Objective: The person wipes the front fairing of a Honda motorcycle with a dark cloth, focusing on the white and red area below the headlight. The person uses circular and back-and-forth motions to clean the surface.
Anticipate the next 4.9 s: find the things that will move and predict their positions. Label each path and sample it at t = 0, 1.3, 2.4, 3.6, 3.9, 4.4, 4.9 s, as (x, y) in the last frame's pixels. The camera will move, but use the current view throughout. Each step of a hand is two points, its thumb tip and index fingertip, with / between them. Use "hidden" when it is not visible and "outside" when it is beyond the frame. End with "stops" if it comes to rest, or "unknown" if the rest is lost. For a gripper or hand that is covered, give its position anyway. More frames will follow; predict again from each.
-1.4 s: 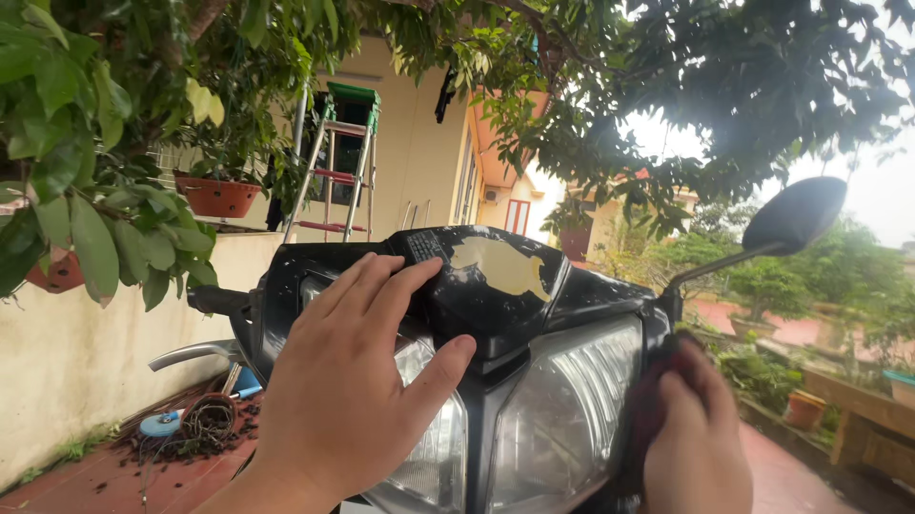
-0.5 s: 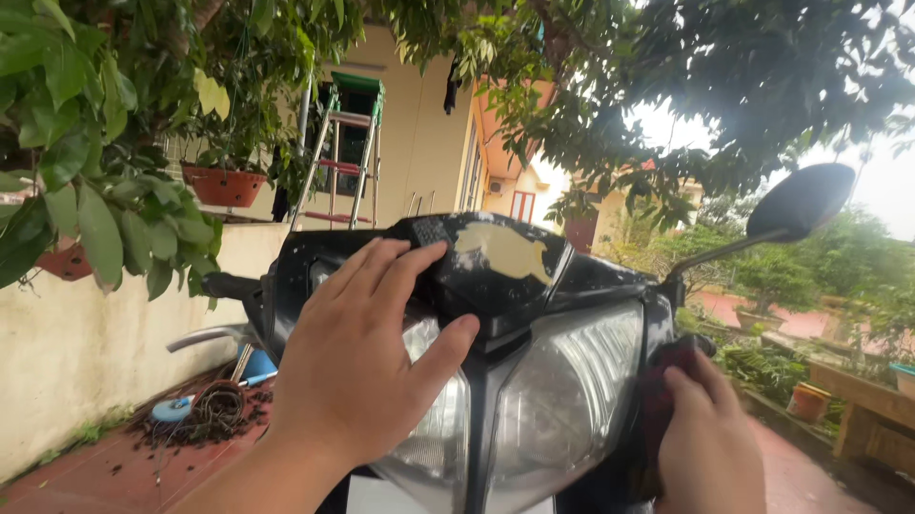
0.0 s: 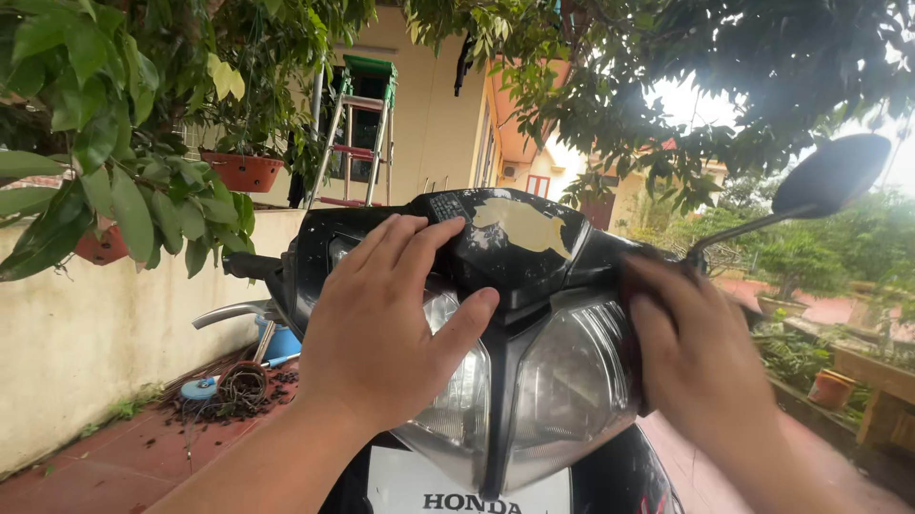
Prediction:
dark red patterned cloth: (640, 307) (678, 344) (682, 334) (700, 356) (694, 380) (695, 394) (693, 396)
right hand: (654, 305)/(636, 267) (702, 321)/(708, 303) (704, 300)/(696, 274) (702, 332)/(711, 302) (704, 341)/(706, 309) (710, 346)/(696, 320) (716, 346)/(696, 310)

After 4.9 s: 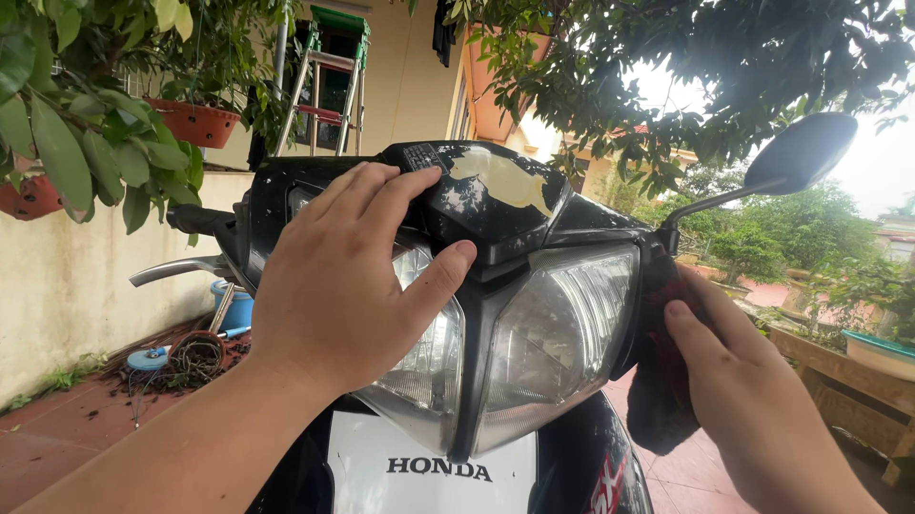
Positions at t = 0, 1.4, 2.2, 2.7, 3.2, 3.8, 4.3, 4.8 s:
dark red patterned cloth: (659, 357) (608, 269) (621, 271) (622, 257) (587, 401) (302, 495) outside outside
left hand: (463, 252)/(434, 184) (462, 250)/(437, 181) (461, 251)/(436, 182) (466, 251)/(441, 180) (454, 252)/(431, 184) (309, 509)/(295, 419) outside outside
right hand: (686, 307)/(666, 275) (632, 298)/(633, 221) (622, 240)/(608, 212) (635, 260)/(617, 228) (611, 417)/(590, 365) (567, 420)/(534, 413) (558, 440)/(550, 439) (559, 442)/(548, 443)

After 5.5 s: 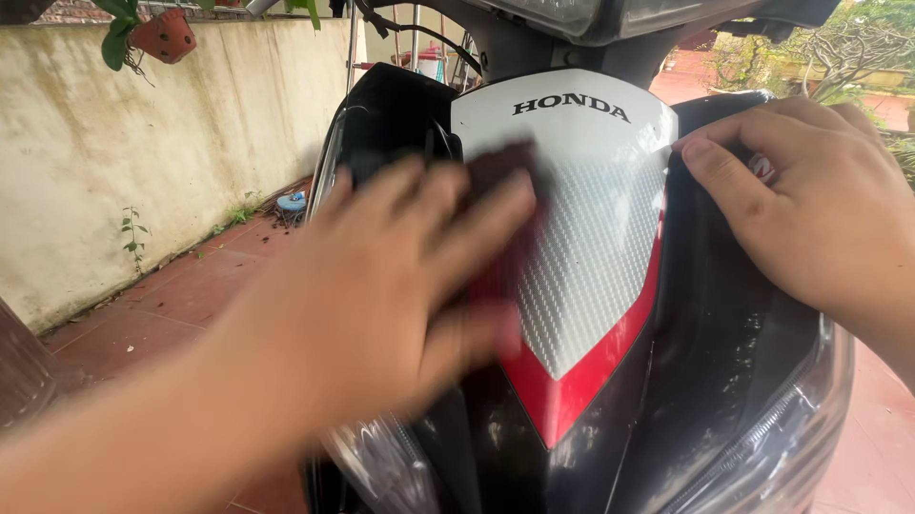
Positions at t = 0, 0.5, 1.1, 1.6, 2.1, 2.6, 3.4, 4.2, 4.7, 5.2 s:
dark red patterned cloth: (479, 228) (470, 257) (477, 253) (487, 232) (506, 201) (502, 162) (486, 214) (460, 69) (502, 132) (528, 167)
left hand: (521, 324)/(521, 187) (513, 364)/(516, 225) (510, 363)/(515, 220) (542, 319)/(506, 173) (552, 283)/(531, 159) (563, 225)/(521, 117) (535, 269)/(492, 159) (486, 67)/(445, 96) (538, 198)/(514, 100) (570, 241)/(536, 120)
right hand: (703, 153)/(695, 161) (704, 154)/(699, 168) (701, 164)/(690, 170) (704, 165)/(697, 170) (694, 172)/(686, 139) (695, 177)/(692, 136) (683, 181)/(692, 142) stops

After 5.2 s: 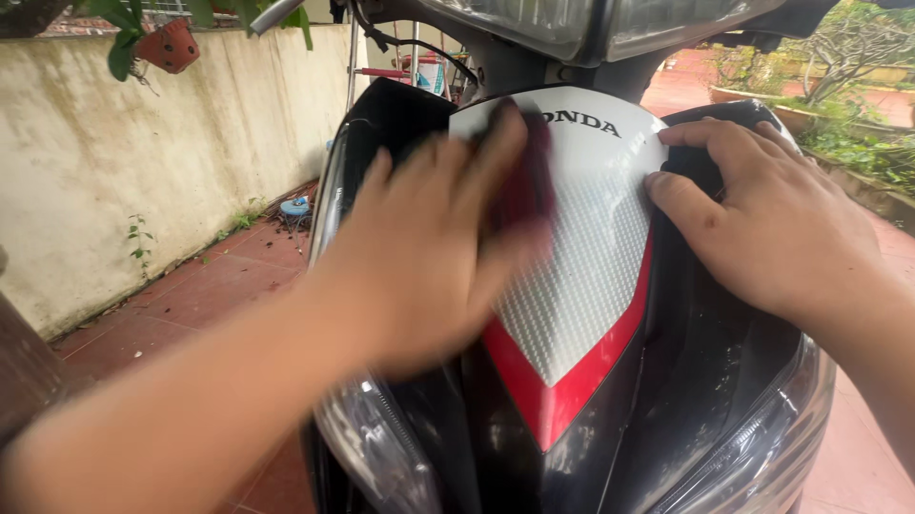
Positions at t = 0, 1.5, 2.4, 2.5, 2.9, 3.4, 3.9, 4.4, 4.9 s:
dark red patterned cloth: (508, 178) (496, 255) (506, 101) (516, 137) (515, 107) (531, 149) (560, 265) (562, 262) (541, 375)
left hand: (547, 249)/(516, 133) (532, 347)/(520, 197) (545, 129)/(471, 72) (555, 186)/(479, 101) (561, 149)/(491, 76) (552, 224)/(552, 112) (528, 368)/(603, 246) (545, 362)/(612, 269) (465, 444)/(571, 366)

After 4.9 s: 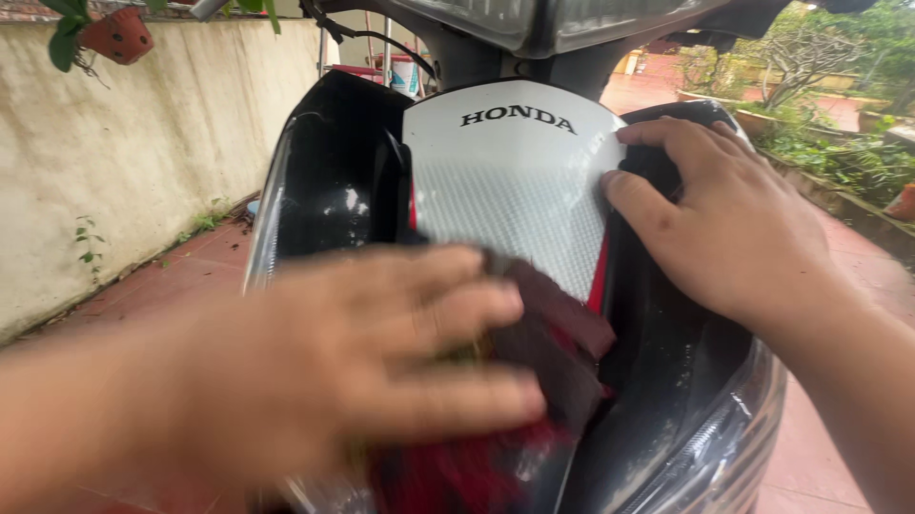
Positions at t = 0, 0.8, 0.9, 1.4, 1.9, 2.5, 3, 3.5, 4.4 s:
dark red patterned cloth: (493, 378) (396, 109) (395, 170) (407, 62) (430, 151) (504, 160) (549, 254) (555, 353) (510, 141)
left hand: (418, 452)/(521, 369) (418, 156)/(395, 126) (408, 226)/(402, 167) (420, 80)/(393, 94) (440, 209)/(455, 117) (542, 240)/(537, 120) (604, 329)/(562, 204) (651, 447)/(586, 291) (540, 194)/(496, 119)

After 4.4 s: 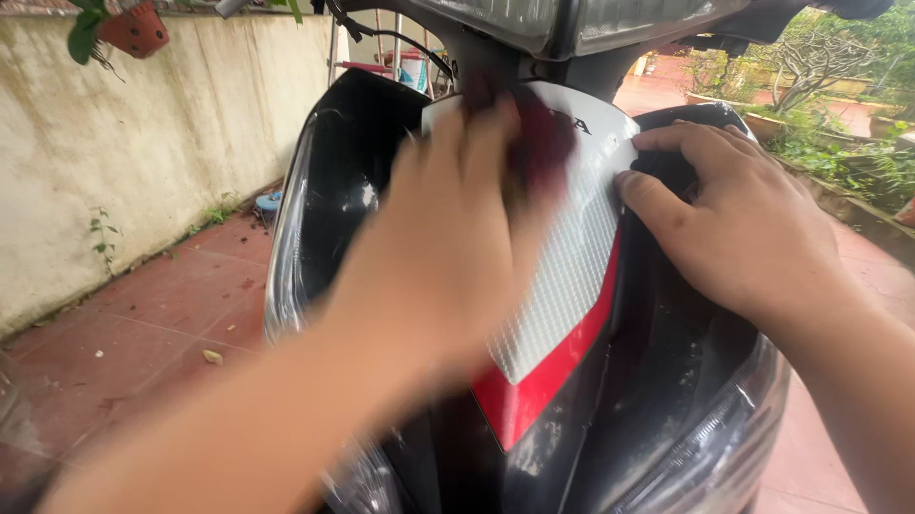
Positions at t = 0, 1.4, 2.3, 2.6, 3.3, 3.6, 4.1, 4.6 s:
dark red patterned cloth: (523, 143) (521, 219) (424, 181) (412, 299) (405, 59) (430, 186) (473, 168) (489, 165)
left hand: (551, 194)/(509, 121) (547, 275)/(503, 155) (428, 251)/(422, 174) (360, 353)/(418, 294) (412, 78)/(383, 66) (449, 235)/(435, 154) (503, 227)/(472, 123) (535, 221)/(485, 131)

